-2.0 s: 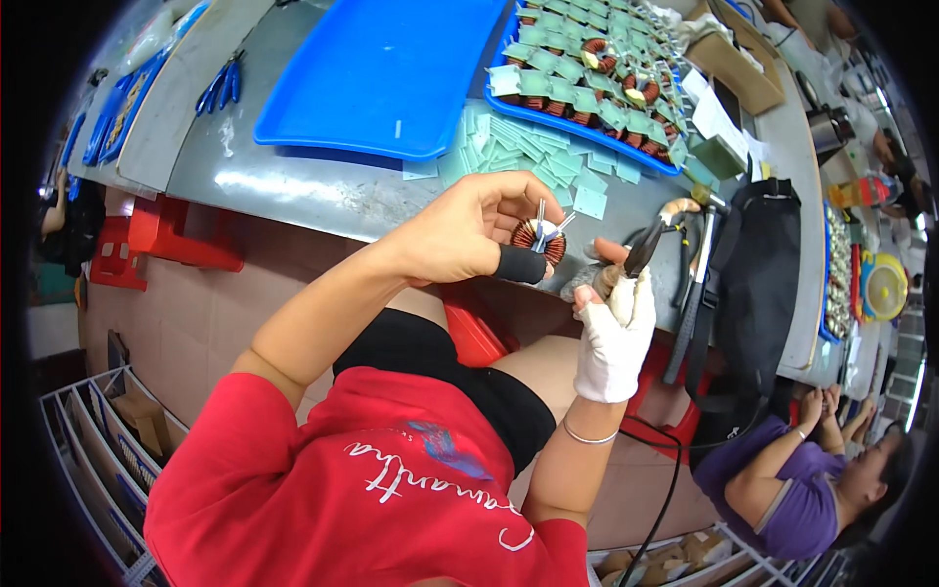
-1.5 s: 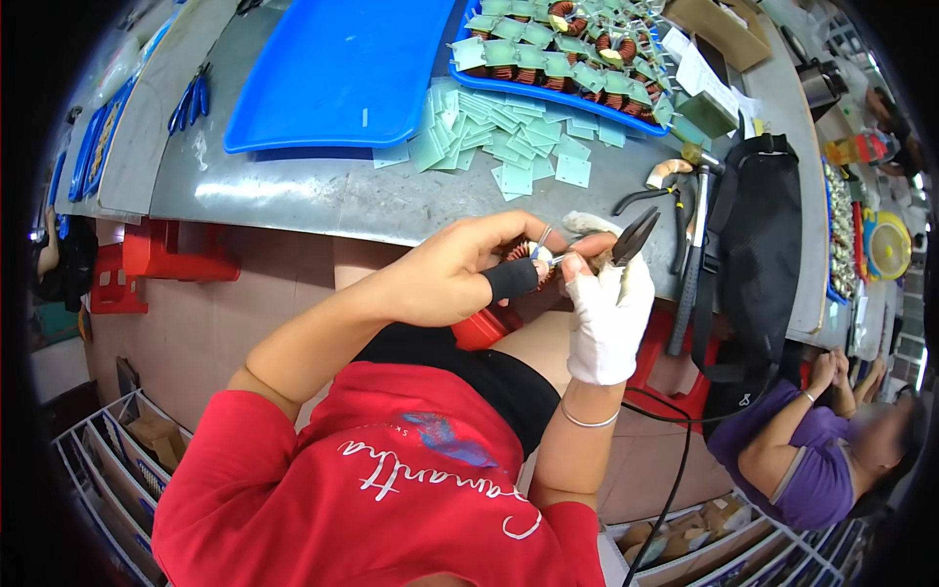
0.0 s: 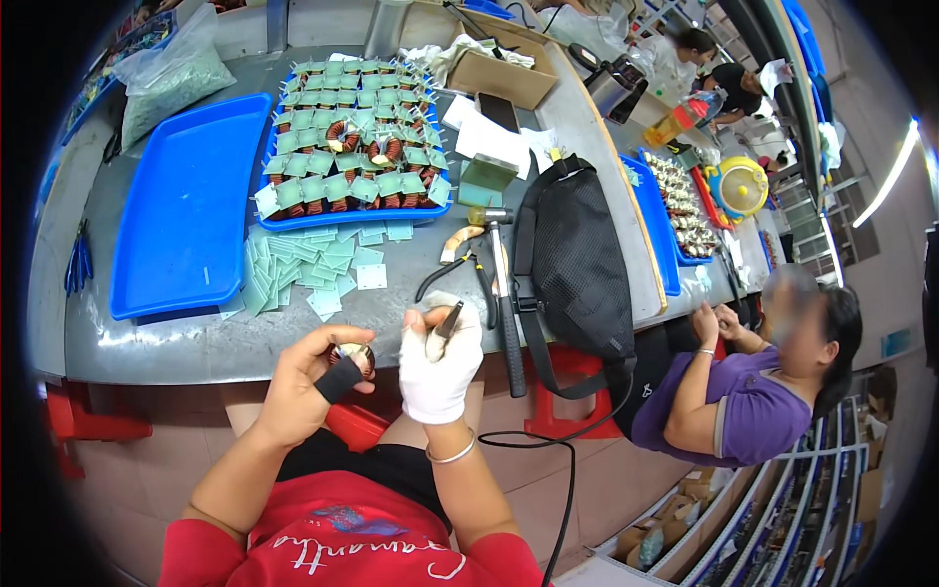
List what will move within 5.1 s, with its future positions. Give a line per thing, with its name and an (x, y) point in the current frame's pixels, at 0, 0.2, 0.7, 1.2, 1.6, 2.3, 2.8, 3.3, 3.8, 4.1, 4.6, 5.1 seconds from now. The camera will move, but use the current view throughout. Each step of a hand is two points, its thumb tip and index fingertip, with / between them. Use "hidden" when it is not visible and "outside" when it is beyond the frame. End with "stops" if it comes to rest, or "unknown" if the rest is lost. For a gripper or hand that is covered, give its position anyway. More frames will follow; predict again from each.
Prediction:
copper-wound toroidal coil: (352, 360) (335, 350) (336, 332) (337, 338) (334, 336) (341, 336) (330, 340) (343, 330) (356, 354) (373, 348) (359, 350) (364, 355)
pliers with white-wrapped handles: (440, 335) (412, 307) (392, 358) (385, 356) (386, 355) (380, 361) (369, 357) (406, 355) (410, 370) (420, 358) (414, 363) (417, 367)
left hand: (359, 359)/(370, 342) (350, 355)/(354, 326) (349, 339)/(355, 308) (340, 341)/(358, 308) (338, 343)/(355, 309) (360, 337)/(365, 294) (355, 336)/(352, 287) (359, 342)/(350, 280) (376, 376)/(384, 333) (371, 369)/(385, 317) (380, 377)/(375, 326) (381, 374)/(374, 325)
right hand: (406, 318)/(430, 306) (397, 324)/(425, 288) (388, 391)/(396, 339) (388, 396)/(390, 339) (397, 379)/(392, 335) (396, 394)/(387, 338) (375, 395)/(374, 346) (412, 392)/(404, 342) (422, 400)/(407, 360) (423, 395)/(417, 350) (423, 399)/(418, 354) (425, 393)/(420, 361)

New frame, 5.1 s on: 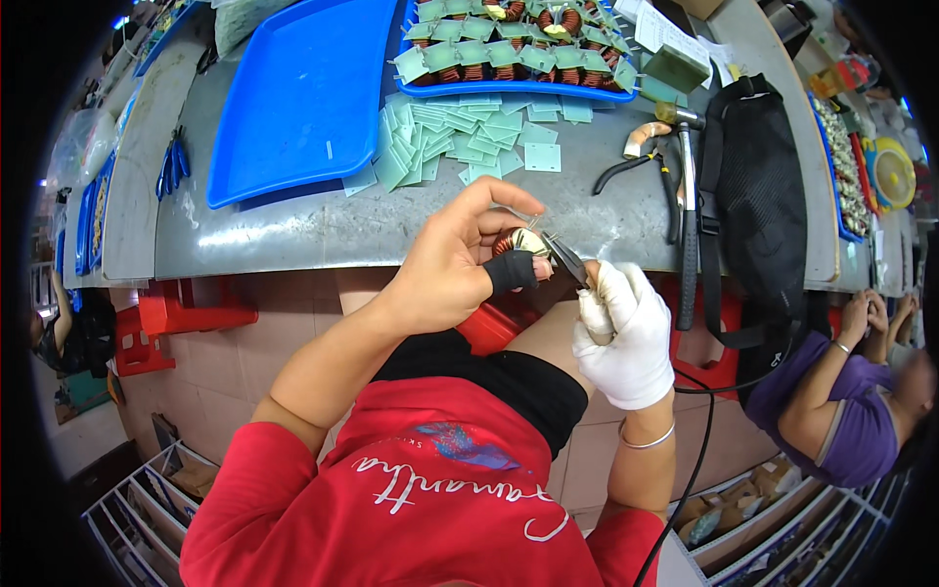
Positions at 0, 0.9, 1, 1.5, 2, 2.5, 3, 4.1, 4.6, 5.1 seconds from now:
copper-wound toroidal coil: (522, 248) (548, 279) (548, 279) (545, 270) (542, 301) (541, 277) (515, 228) (503, 230) (503, 238) (513, 229)
pliers with white-wrapped handles: (580, 273) (625, 268) (625, 268) (610, 255) (621, 293) (637, 237) (609, 173) (551, 260) (561, 264) (554, 268)
left hand: (541, 275)/(539, 213) (558, 262)/(555, 261) (557, 263)/(554, 264) (545, 252)/(531, 235) (530, 253)/(524, 255) (538, 250)/(554, 253) (527, 241)/(533, 206) (507, 240)/(536, 198) (496, 248)/(534, 204) (528, 244)/(545, 189)
right hand: (582, 306)/(586, 267) (565, 264)/(579, 265) (565, 263)/(578, 266) (550, 250)/(565, 257) (564, 279)/(571, 278) (578, 227)/(594, 228) (581, 203)/(616, 158) (543, 311)/(559, 244) (566, 294)/(568, 240) (556, 312)/(567, 243)

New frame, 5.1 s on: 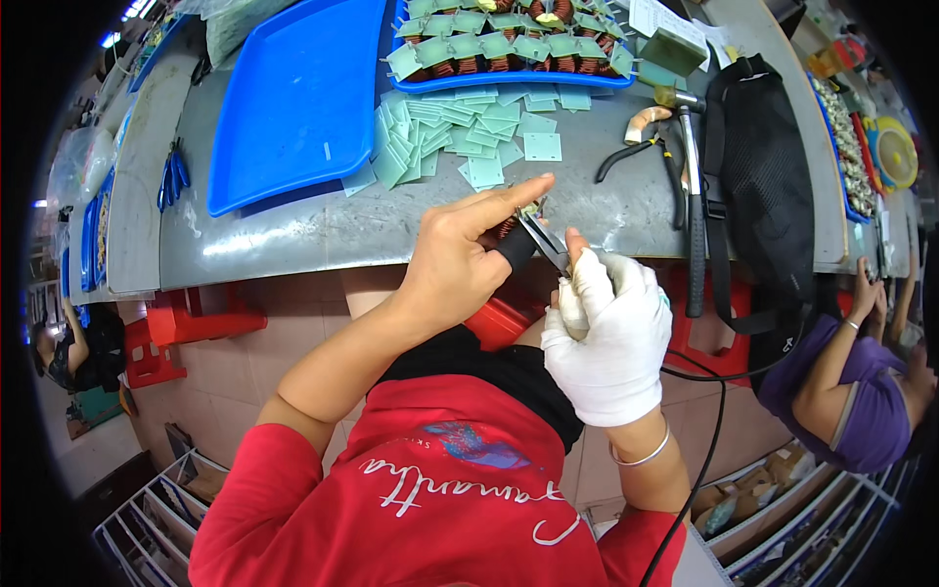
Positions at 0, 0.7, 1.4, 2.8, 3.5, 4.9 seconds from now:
copper-wound toroidal coil: (516, 222) (525, 227) (532, 233) (534, 250) (531, 244) (539, 256)
pliers with white-wrapped handles: (560, 260) (554, 265) (566, 268) (589, 282) (608, 280) (606, 286)
left hand: (533, 236)/(547, 179) (505, 235)/(537, 190) (505, 251)/(560, 205) (549, 271)/(566, 224) (549, 285)/(556, 209) (557, 281)/(566, 227)
right hand: (565, 304)/(573, 234) (565, 313)/(560, 242) (577, 309)/(573, 242) (592, 318)/(590, 264) (596, 315)/(607, 268) (601, 318)/(605, 272)

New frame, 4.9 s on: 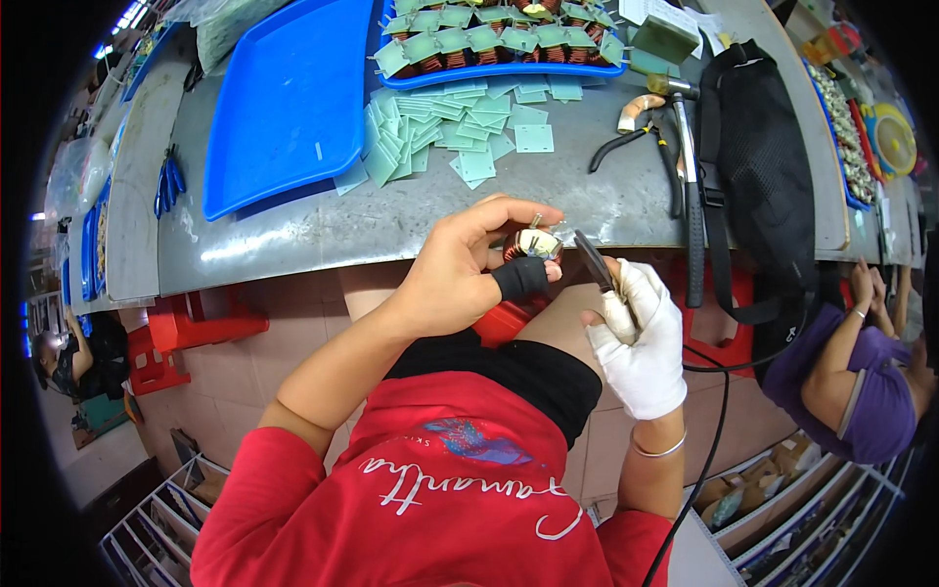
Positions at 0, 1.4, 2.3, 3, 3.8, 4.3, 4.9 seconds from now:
copper-wound toroidal coil: (533, 248) (529, 220) (511, 206) (612, 252) (604, 275) (593, 277) (592, 272)
pliers with white-wrapped handles: (603, 277) (561, 260) (537, 249) (664, 248) (660, 264) (632, 269) (631, 256)
small green square plate: (534, 138) (534, 138) (534, 138) (551, 169) (574, 215) (567, 236) (555, 243)
left hand: (551, 274)/(560, 218) (526, 240)/(539, 198) (516, 223)/(509, 171) (497, 160)/(547, 118) (552, 223)/(581, 187) (546, 260)/(577, 210) (537, 266)/(570, 221)
right hand: (599, 311)/(601, 263) (569, 302)/(579, 244) (527, 303)/(547, 245) (612, 269)/(628, 237) (594, 277)/(621, 254) (583, 286)/(611, 264) (575, 281)/(604, 260)

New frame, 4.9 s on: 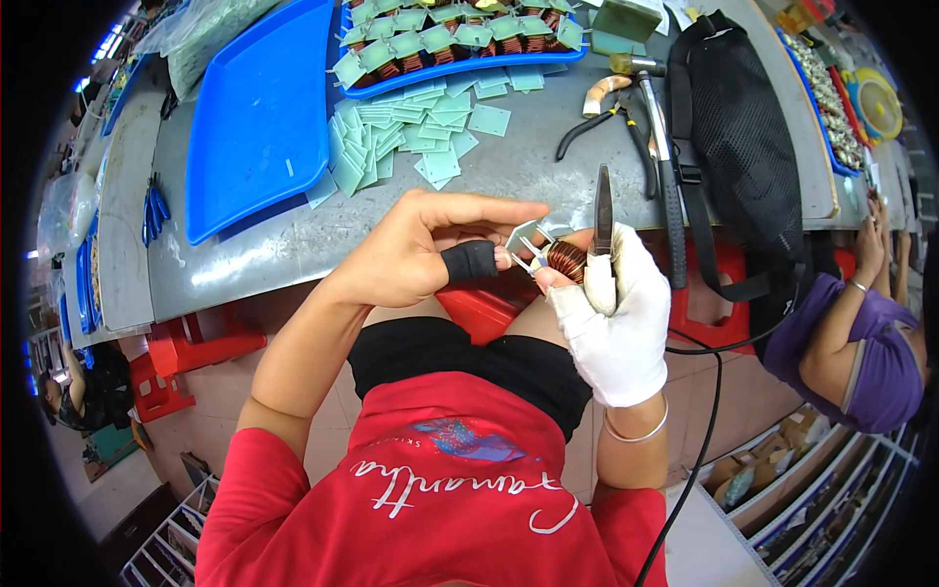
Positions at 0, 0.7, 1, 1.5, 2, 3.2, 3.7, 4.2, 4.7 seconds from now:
copper-wound toroidal coil: (562, 263) (566, 251) (558, 246) (526, 204) (525, 203) (535, 203) (539, 214) (552, 202) (534, 213)
pliers with white-wrapped handles: (602, 242) (613, 219) (600, 203) (559, 170) (556, 170) (584, 185) (574, 193) (601, 160) (574, 175)
small green square plate: (521, 236) (531, 229) (513, 227) (494, 199) (500, 199) (516, 194) (520, 196) (529, 182) (514, 204)
left hand: (505, 262)/(536, 212) (510, 259)/(532, 197) (501, 262)/(530, 191) (489, 234)/(505, 173) (498, 230)/(513, 169) (506, 222)/(530, 169) (507, 223)/(533, 171) (518, 213)/(543, 159) (505, 224)/(532, 181)
right hand: (545, 274)/(575, 250) (549, 256)/(571, 229) (545, 246)/(560, 222) (521, 205)/(533, 185) (520, 199)/(530, 194) (539, 204)/(549, 194) (534, 217)/(541, 204) (552, 189)/(558, 185) (536, 201)/(545, 201)

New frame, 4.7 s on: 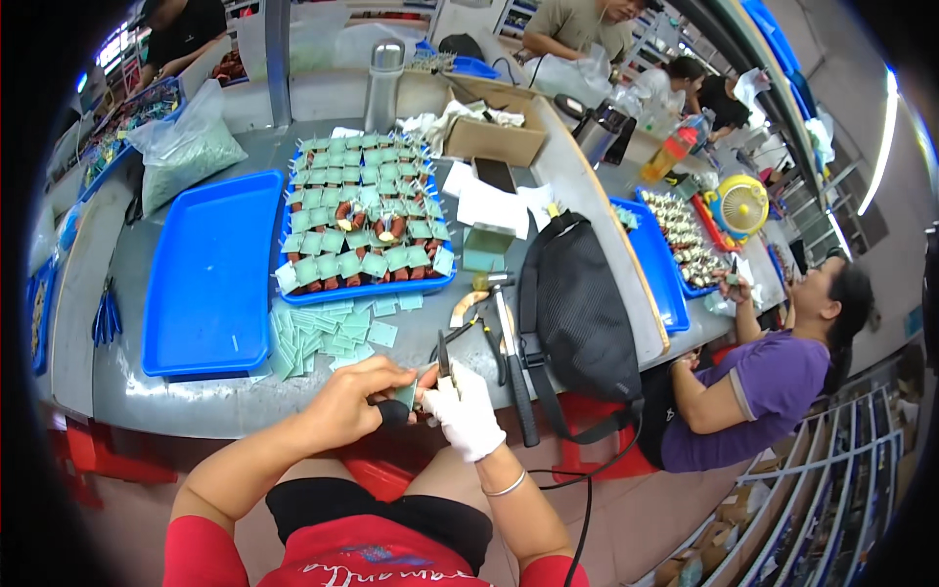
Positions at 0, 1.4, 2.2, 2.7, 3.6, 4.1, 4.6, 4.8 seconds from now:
copper-wound toroidal coil: (417, 398) (434, 371) (443, 358) (439, 360) (438, 360) (425, 360) stops
pliers with white-wrapped handles: (445, 368) (476, 353) (488, 347) (484, 352) (469, 368) (450, 388) (433, 394) (451, 387)
small green square plate: (402, 393) (425, 354) (432, 341) (428, 343) (428, 340) (413, 342) stops
left hand: (396, 407)/(414, 376) (392, 379)/(437, 340) (423, 371)/(434, 320) (413, 375)/(427, 327) (417, 364)/(433, 319) (423, 373)/(433, 322) stops
right hand: (418, 389)/(425, 389) (433, 375)/(445, 353) (441, 369)/(456, 339) (438, 372)/(453, 341) (430, 380)/(449, 342) (420, 387)/(436, 350) (413, 389)/(428, 354) (418, 388)/(436, 355)

